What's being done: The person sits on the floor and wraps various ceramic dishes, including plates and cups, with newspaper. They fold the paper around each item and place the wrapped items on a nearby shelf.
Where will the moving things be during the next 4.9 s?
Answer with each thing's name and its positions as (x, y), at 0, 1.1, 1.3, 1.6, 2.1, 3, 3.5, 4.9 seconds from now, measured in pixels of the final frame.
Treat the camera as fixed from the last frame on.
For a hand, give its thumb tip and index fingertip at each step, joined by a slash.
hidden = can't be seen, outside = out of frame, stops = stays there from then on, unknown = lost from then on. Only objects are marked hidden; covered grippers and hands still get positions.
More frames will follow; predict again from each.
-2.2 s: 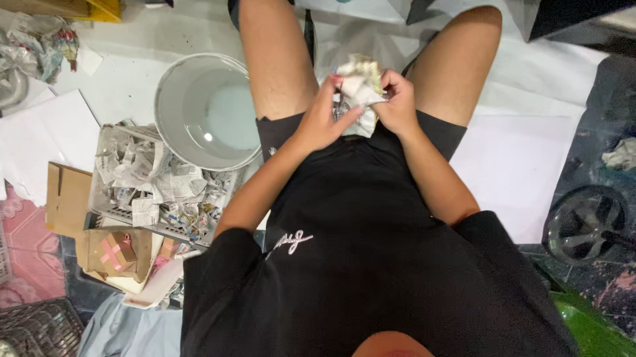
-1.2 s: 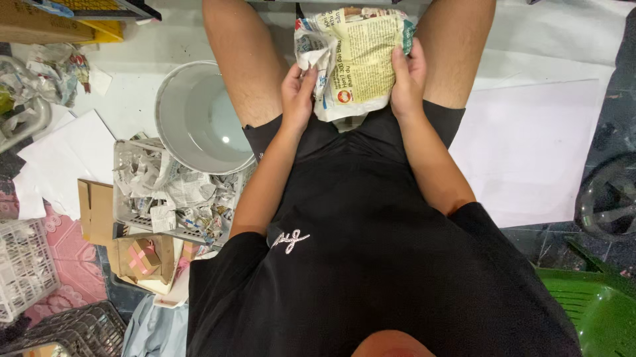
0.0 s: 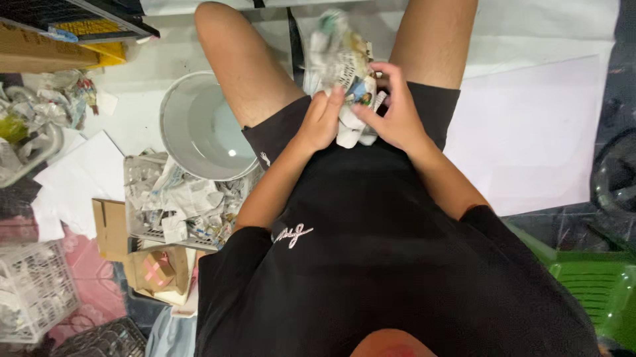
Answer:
large newspaper sheet with green and yellow print: (345, 79) (417, 93) (407, 105) (408, 109) (389, 96) (348, 80) (354, 91) (423, 133)
small white ceramic dish: hidden hidden hidden hidden hidden outside outside (421, 102)
left hand: (334, 91)/(347, 107) (345, 83)/(353, 86) (343, 71)/(350, 67) (387, 84)/(370, 77) (416, 170)/(437, 159) (412, 147)/(424, 110) (413, 154)/(424, 119) (388, 104)/(394, 95)
right hand: (351, 111)/(370, 67) (500, 94)/(497, 83) (502, 101)/(494, 95) (481, 116)/(483, 108) (464, 68)/(468, 61) outside (356, 3)/(365, 5) (436, 103)/(447, 99)

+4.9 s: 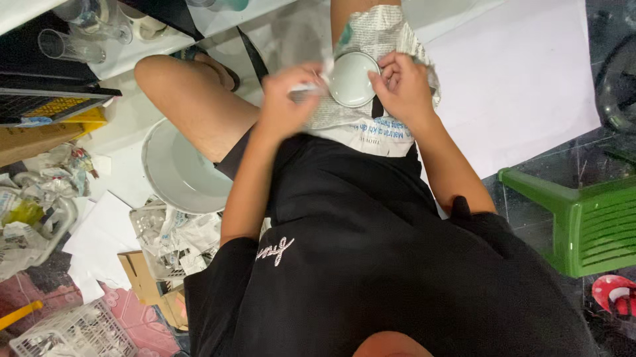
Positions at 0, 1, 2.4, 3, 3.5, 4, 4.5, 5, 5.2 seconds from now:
large newspaper sheet with green and yellow print: (366, 111) (372, 96) (348, 87) (341, 108) (337, 87) (329, 86) (323, 88) (275, 79) (277, 87)
left hand: (316, 97)/(318, 86) (347, 130)/(362, 92) (352, 84)/(341, 52) (346, 97)/(342, 69) (319, 108)/(309, 89) (308, 96)/(310, 86) (294, 104)/(298, 87) (261, 83)/(265, 79) (273, 99)/(268, 87)
right hand: (371, 74)/(380, 66) (405, 74)/(396, 68) (350, 60)/(372, 43) (350, 101)/(349, 76) (347, 77)/(351, 66) (338, 78)/(336, 70) (331, 81)/(333, 71) (312, 92)/(312, 88) (322, 85)/(316, 76)

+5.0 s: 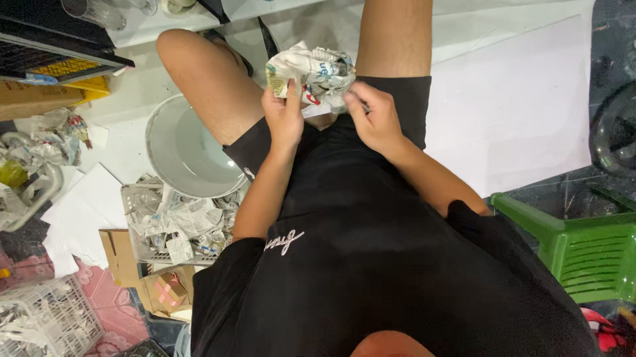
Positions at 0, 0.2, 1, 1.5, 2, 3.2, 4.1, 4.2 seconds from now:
large newspaper sheet with green and yellow print: (311, 77) (311, 87) (329, 90) (349, 88) (343, 95) hidden hidden hidden
left hand: (296, 80)/(299, 77) (303, 97)/(300, 86) (322, 99)/(320, 83) (338, 99)/(331, 98) (339, 100)/(335, 90) (360, 109)/(362, 91) (325, 99)/(323, 72) (309, 121)/(312, 100)
right hand: (345, 96)/(345, 92) (355, 91)/(351, 81) (367, 93)/(369, 63) (367, 79)/(388, 61) (356, 104)/(359, 72) unknown

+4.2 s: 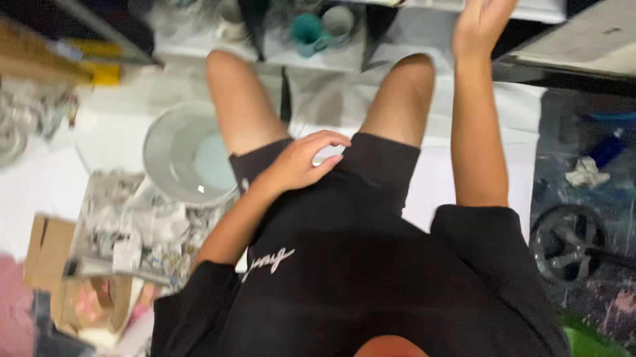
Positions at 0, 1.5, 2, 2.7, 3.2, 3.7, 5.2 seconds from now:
narrow newspaper strip with colorful picture: hidden hidden hidden hidden hidden (178, 153) (268, 90)
left hand: (337, 164)/(345, 148) (184, 236)/(180, 239) (176, 223)/(175, 229) (186, 234)/(182, 240) (156, 252)/(157, 255) (219, 201)/(204, 191) (278, 85)/(279, 85)
right hand: outside (198, 254)/(179, 250) (203, 256)/(187, 254) (203, 260)/(186, 257) (208, 255)/(192, 251) (232, 186)/(219, 163) (296, 115)/(293, 91)

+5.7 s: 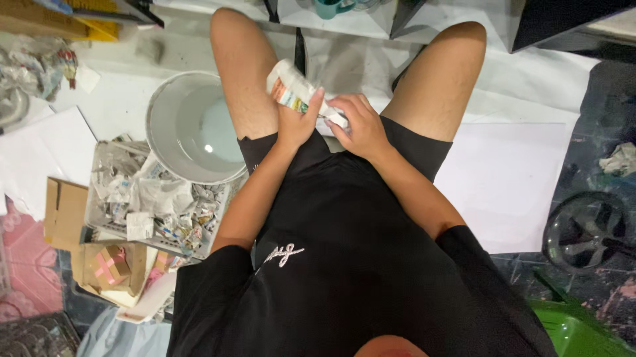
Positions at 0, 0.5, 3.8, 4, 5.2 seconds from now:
narrow newspaper strip with colorful picture: (303, 96) (325, 104) (276, 144) (282, 145) (260, 134)
small clear glass: hidden hidden outside (245, 81) (245, 87)
left hand: (320, 95)/(313, 94) (318, 109)/(320, 96) (293, 159)/(284, 121) (291, 160)/(294, 132) (247, 96)/(243, 77)
right hand: (332, 123)/(334, 103) (352, 102)/(348, 102) outside (268, 88)/(259, 57) (260, 92)/(266, 80)

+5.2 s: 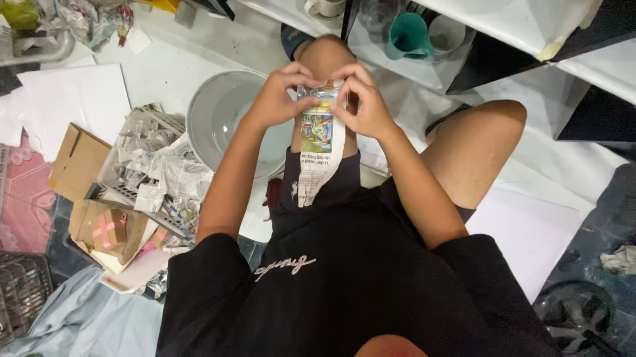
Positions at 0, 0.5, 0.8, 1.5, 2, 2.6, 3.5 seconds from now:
narrow newspaper strip with colorful picture: (320, 141) (315, 145) (315, 141) (320, 128) (324, 141) (323, 156) (326, 169)
left hand: (318, 101)/(320, 82) (317, 105)/(316, 93) (316, 100)/(314, 90) (315, 98)/(316, 88) (321, 110)/(323, 91) (316, 137)/(318, 129) (317, 161)/(323, 145)
right hand: (333, 101)/(344, 92) (334, 93)/(334, 90) (332, 97)/(334, 93) (336, 101)/(329, 86) (337, 115)/(331, 98) (331, 144)/(328, 128) (333, 172)/(330, 149)

